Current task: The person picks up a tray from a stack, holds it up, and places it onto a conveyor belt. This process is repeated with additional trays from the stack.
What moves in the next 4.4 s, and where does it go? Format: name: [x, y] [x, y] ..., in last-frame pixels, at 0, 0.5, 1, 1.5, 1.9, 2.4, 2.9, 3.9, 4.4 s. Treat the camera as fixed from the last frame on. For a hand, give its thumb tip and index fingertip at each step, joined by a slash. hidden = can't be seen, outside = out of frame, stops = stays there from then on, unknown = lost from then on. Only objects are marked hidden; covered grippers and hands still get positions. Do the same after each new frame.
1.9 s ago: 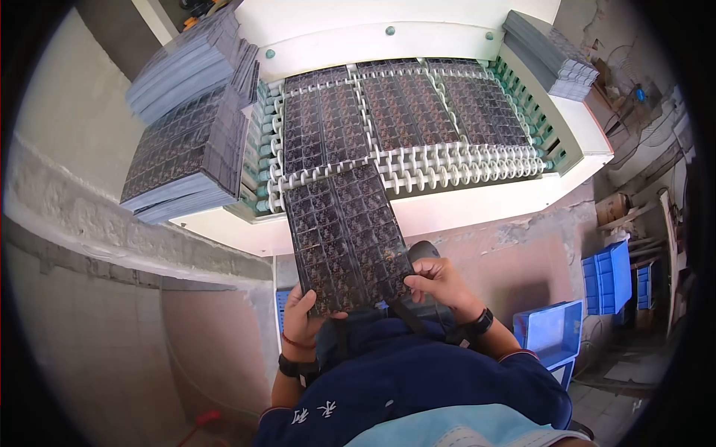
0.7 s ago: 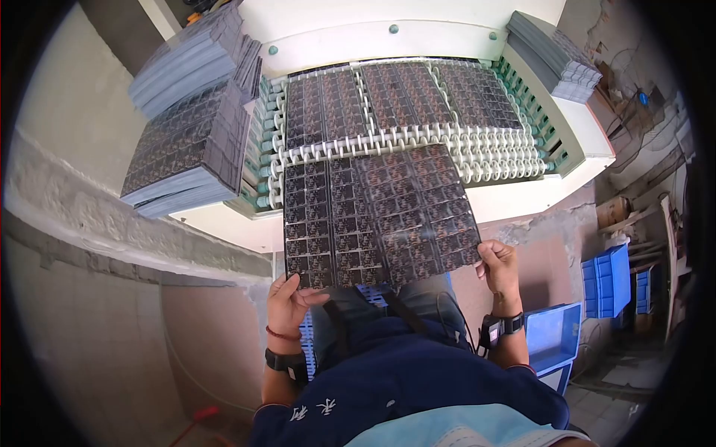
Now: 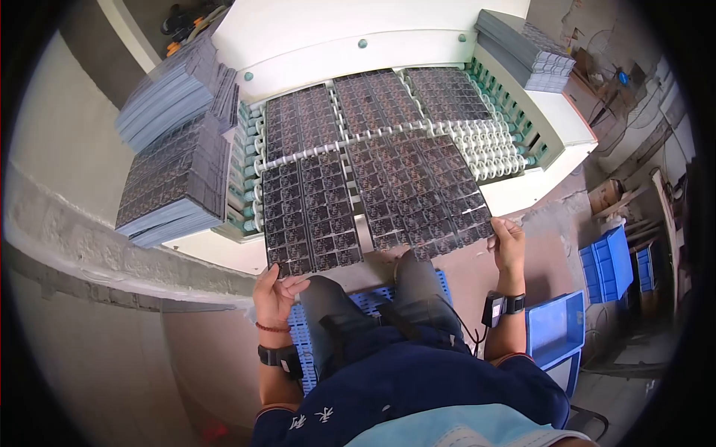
dark circuit panel tray: [310, 212] [307, 204] [300, 136] stops
dark circuit panel tray: [392, 192] [380, 116] stops
dark circuit panel tray: [433, 193] [489, 163] [463, 117] stops
dark circuit panel tray: hidden hidden hidden hidden hidden hidden [144, 239] [354, 256] [336, 266]
dark circuit panel tray: hidden hidden hidden hidden hidden [153, 212] [160, 209] [357, 259] [339, 265]
batch of dark circuit panel trays: [168, 170] [168, 170] [168, 170] [163, 180] [161, 203] [161, 215] stops
left hand: [273, 268]/[283, 259] [257, 269]/[275, 262] [169, 245]/[142, 239] [165, 254]/[156, 244] [134, 318]/[121, 304] [155, 317]/[131, 317] [150, 318]/[128, 319] [325, 324]/[331, 299] [317, 324]/[319, 306]
right hand: [495, 219]/[490, 223] [535, 191]/[530, 196] [542, 209]/[534, 210] [523, 218]/[514, 223] [430, 247]/[427, 253] [174, 214]/[199, 210] [190, 212]/[205, 211] [428, 291]/[426, 294] [407, 297]/[407, 299]

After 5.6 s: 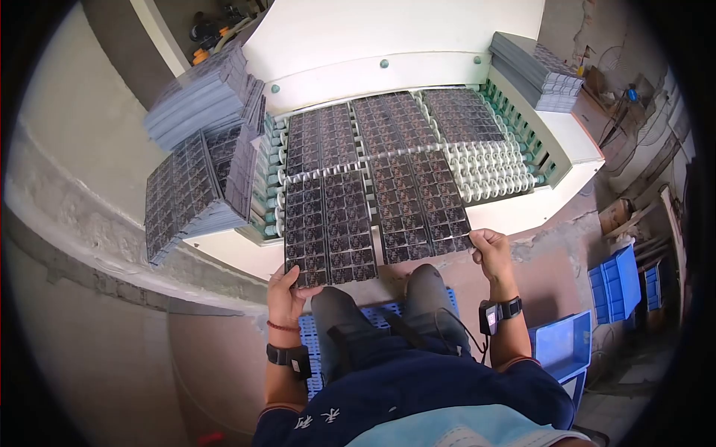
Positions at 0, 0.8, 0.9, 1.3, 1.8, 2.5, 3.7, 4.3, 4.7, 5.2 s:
dark circuit panel tray: [329, 228] [339, 206] [320, 150] stops
dark circuit panel tray: [420, 206] [501, 181] [500, 177] [446, 114] stops
dark circuit panel tray: hidden hidden hidden hidden hidden [148, 226] [350, 242] [343, 250] [347, 249] [348, 242]
dark circuit panel tray: hidden hidden hidden hidden [141, 231] [126, 246] [351, 243] [345, 248] [349, 250] [351, 241]
left hand: [295, 267]/[303, 257] [274, 268]/[288, 262] [263, 274]/[280, 268] [165, 288]/[189, 268] [142, 262]/[156, 249] [151, 258]/[163, 249] [318, 311]/[328, 294] unknown
right hand: [474, 232]/[470, 239] [546, 208]/[543, 216] [545, 206]/[541, 214] [554, 226]/[545, 231] [417, 203]/[416, 216] [224, 170]/[238, 172] [408, 282]/[412, 283] [405, 287]/[409, 286] [406, 288]/[410, 287] [414, 274]/[415, 272]

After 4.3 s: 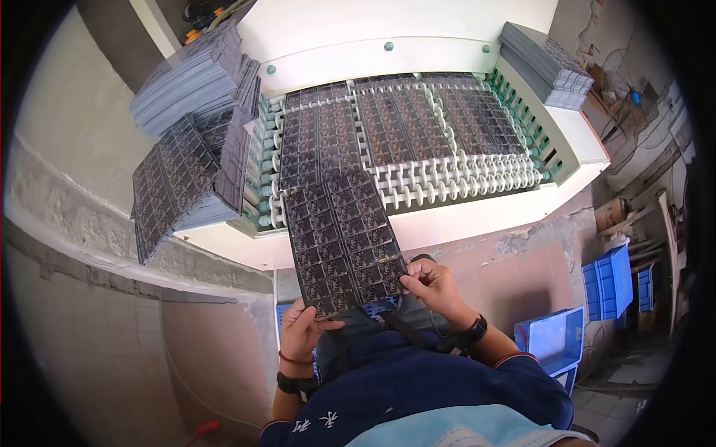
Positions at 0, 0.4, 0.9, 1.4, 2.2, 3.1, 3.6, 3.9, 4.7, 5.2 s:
dark circuit panel tray: [342, 244] [349, 244] [349, 237] [324, 230] [330, 204] [324, 139] stops
dark circuit panel tray: [345, 241] [348, 244] [350, 234] [440, 215] [486, 199] [490, 167] [485, 139] stops
dark circuit panel tray: hidden hidden hidden hidden hidden hidden hidden [141, 211] [255, 186] [357, 251]
dark circuit panel tray: hidden hidden hidden hidden hidden [163, 186] [164, 185] [164, 185] [264, 177] [360, 246]
right hand: [404, 280]/[408, 279] [406, 281]/[410, 280] [414, 266]/[414, 264] [494, 243]/[490, 248] [539, 225]/[535, 228] [524, 204]/[515, 210] [244, 145]/[260, 148] [206, 165]/[221, 162] [358, 192]/[355, 193] [425, 277]/[425, 274]

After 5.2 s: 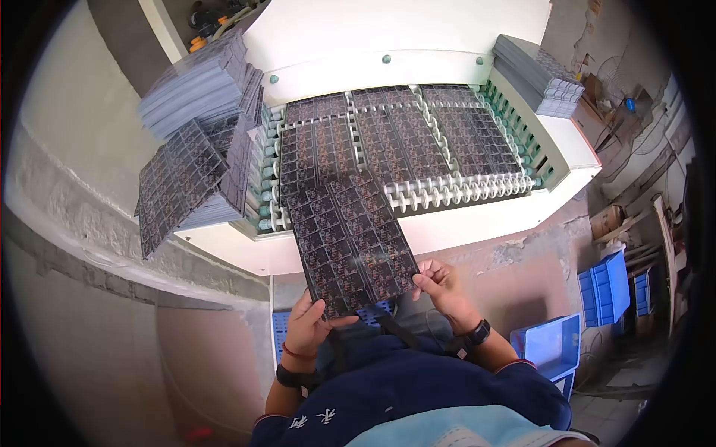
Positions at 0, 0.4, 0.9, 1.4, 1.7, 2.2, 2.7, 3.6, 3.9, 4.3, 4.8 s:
dark circuit panel tray: [349, 246] [342, 243] [344, 245] [351, 242] [332, 238] [328, 220] [327, 210] [302, 207] stops
dark circuit panel tray: [352, 244] [345, 241] [347, 243] [353, 241] [402, 228] [424, 201] [474, 203] [467, 179] stops
small bunch of dark circuit panel trays: hidden hidden hidden hidden hidden hidden hidden [173, 184] [169, 187] [178, 179] [188, 178]
left hand: [322, 300]/[331, 278] [315, 303]/[320, 282] [319, 302]/[325, 284] [318, 297]/[324, 281] [307, 289]/[315, 277] [294, 268]/[301, 256] [278, 261]/[294, 254] [141, 276]/[170, 252] [129, 255]/[154, 242] [146, 247]/[150, 244] [139, 254]/[154, 249]
right hand: [415, 276]/[415, 273] [405, 285]/[405, 279] [405, 291]/[405, 282] [414, 281]/[411, 274] [466, 259]/[460, 258] [477, 237]/[471, 234] [528, 235]/[523, 233] [544, 220]/[537, 219] [455, 195]/[449, 202] [234, 152]/[247, 156] [239, 159]/[248, 165]

